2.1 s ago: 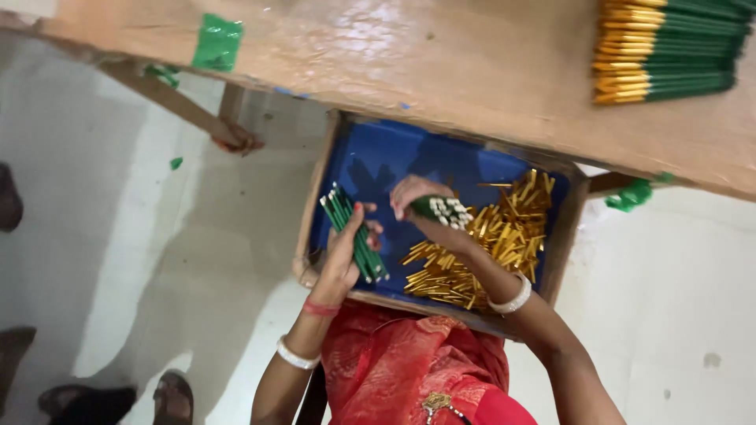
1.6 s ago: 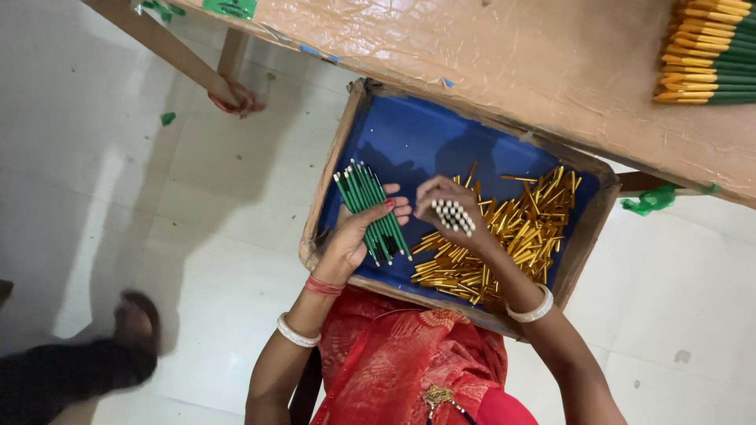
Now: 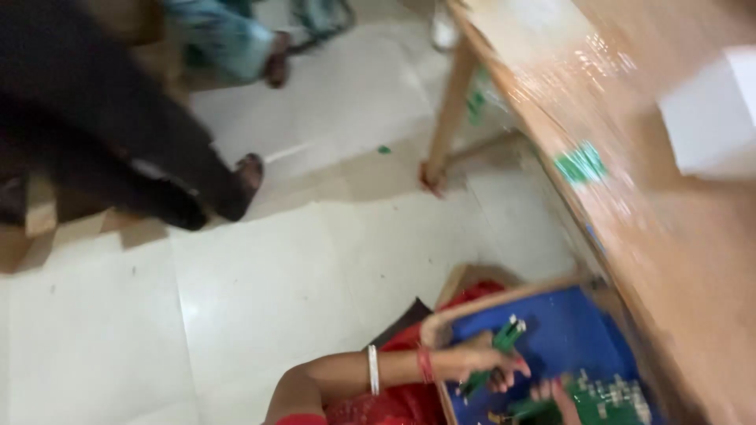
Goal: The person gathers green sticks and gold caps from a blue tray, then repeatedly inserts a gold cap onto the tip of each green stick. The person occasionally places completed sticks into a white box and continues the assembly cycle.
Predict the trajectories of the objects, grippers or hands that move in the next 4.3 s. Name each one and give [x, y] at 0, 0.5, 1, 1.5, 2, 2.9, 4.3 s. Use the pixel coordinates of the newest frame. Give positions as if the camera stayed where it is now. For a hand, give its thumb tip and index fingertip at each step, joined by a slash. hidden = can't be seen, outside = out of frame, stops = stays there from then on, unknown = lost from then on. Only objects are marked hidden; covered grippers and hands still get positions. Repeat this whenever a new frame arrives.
large bundle of green sticks: hidden hidden [621, 380] outside outside [597, 383] outside
small bunch of green sticks: [494, 357] [509, 340] [508, 356] [513, 347] [513, 342] [500, 353] [517, 353]
left hand: [521, 362]/[525, 368] [528, 357]/[536, 355] [526, 365]/[535, 366] [532, 353]/[543, 345] [533, 353]/[542, 347] [522, 344]/[531, 355] [523, 346]/[542, 344]

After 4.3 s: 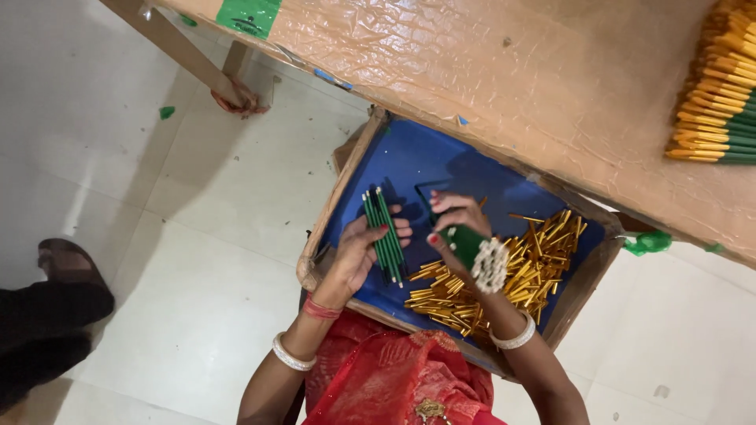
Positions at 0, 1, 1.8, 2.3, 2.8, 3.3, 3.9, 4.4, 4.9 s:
large bundle of green sticks: [475, 254] [441, 205] [445, 205] [433, 213] [425, 240] [419, 279] [419, 256] [376, 250] [601, 80]
small bunch of green sticks: [384, 235] [379, 239] [392, 244] [376, 228] [362, 235] [365, 233] hidden hidden hidden
left hand: [383, 226]/[397, 209] [392, 231]/[399, 227] [400, 247]/[405, 233] [390, 231]/[393, 225] [377, 219]/[384, 214] [381, 221]/[393, 213] [408, 272]/[411, 196] [418, 273]/[409, 251] [601, 60]/outside
right hand: [423, 235]/[434, 226] [408, 219]/[416, 210] [406, 216]/[418, 213] [399, 231]/[410, 229] [405, 246]/[410, 225] [398, 268]/[396, 255] [391, 246]/[395, 230] [388, 281]/[377, 259] [657, 65]/[670, 36]

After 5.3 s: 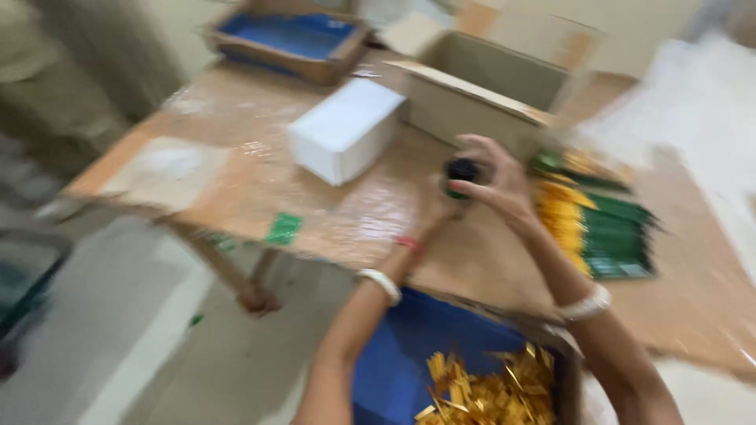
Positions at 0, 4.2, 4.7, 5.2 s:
large bundle of green sticks: [461, 177] [460, 210] [459, 209] [470, 203]
left hand: [444, 217]/[454, 200] [469, 231]/[455, 218] [466, 232]/[458, 215] [453, 224]/[444, 199]

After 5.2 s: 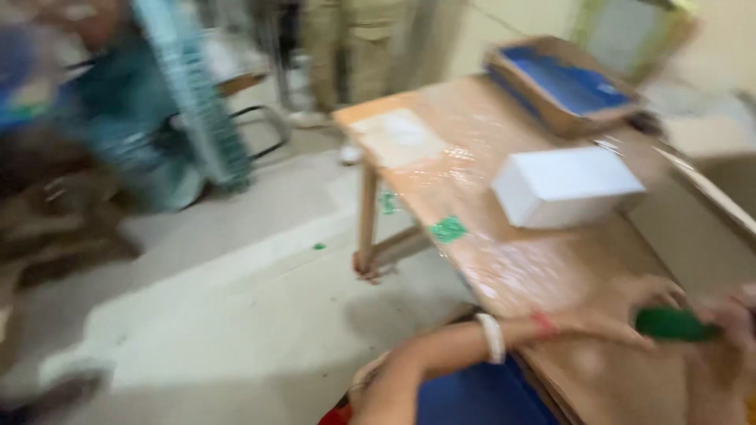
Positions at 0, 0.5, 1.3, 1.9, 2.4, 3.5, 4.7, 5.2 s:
large bundle of green sticks: [677, 325] [659, 304] [556, 153] [522, 164] [550, 120] [436, 142] hidden hidden
white box: [565, 187] [546, 172] [461, 117] [485, 120] [473, 133] [538, 145] [506, 176] [506, 176]
left hand: [637, 333]/[644, 300] [543, 193]/[515, 146] [444, 153]/[451, 148] [462, 149]/[446, 148] [476, 160]/[440, 153] [539, 195]/[529, 154] unknown
right hand: [733, 302]/[740, 303] [670, 277]/[677, 272] [561, 127]/[563, 126] [521, 140]/[523, 137] [552, 89]/[554, 89] [436, 115]/[442, 113] unknown

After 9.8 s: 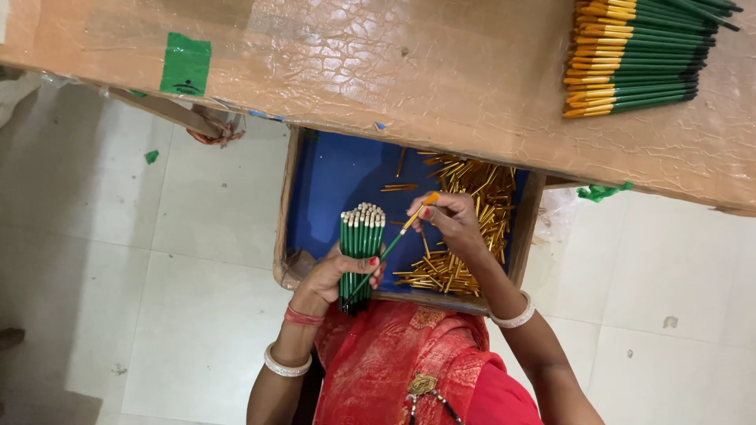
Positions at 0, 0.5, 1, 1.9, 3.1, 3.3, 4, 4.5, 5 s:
large bundle of green sticks: [359, 255] [361, 242] [301, 241] [359, 245] [355, 247] [356, 245] [323, 237] [345, 249] [346, 246]
gold brush cap: [419, 211] [407, 209] [349, 190] stops
gold brush cap: hidden hidden hidden [409, 207] [408, 212] [406, 214] [376, 212] stops
gold brush cap: [400, 185] [400, 185] [400, 185] [400, 185] [400, 185] [400, 185] [388, 187] [412, 200] [401, 213]
single green stick: [379, 260] hidden hidden [310, 225] stops
left hand: [378, 262]/[381, 251] [374, 254]/[363, 234] [352, 268]/[350, 251] [378, 250]/[377, 242] [379, 259]/[375, 249] [380, 258]/[376, 248] [349, 240]/[344, 232] [367, 251]/[367, 248] [370, 252]/[369, 245]
right hand: [421, 209]/[414, 212] [397, 214]/[391, 220] [381, 248]/[384, 244] [417, 202]/[411, 200] [415, 205]/[411, 202] [410, 210]/[407, 205] [392, 196]/[391, 188] [414, 202]/[411, 198] [399, 214]/[393, 216]

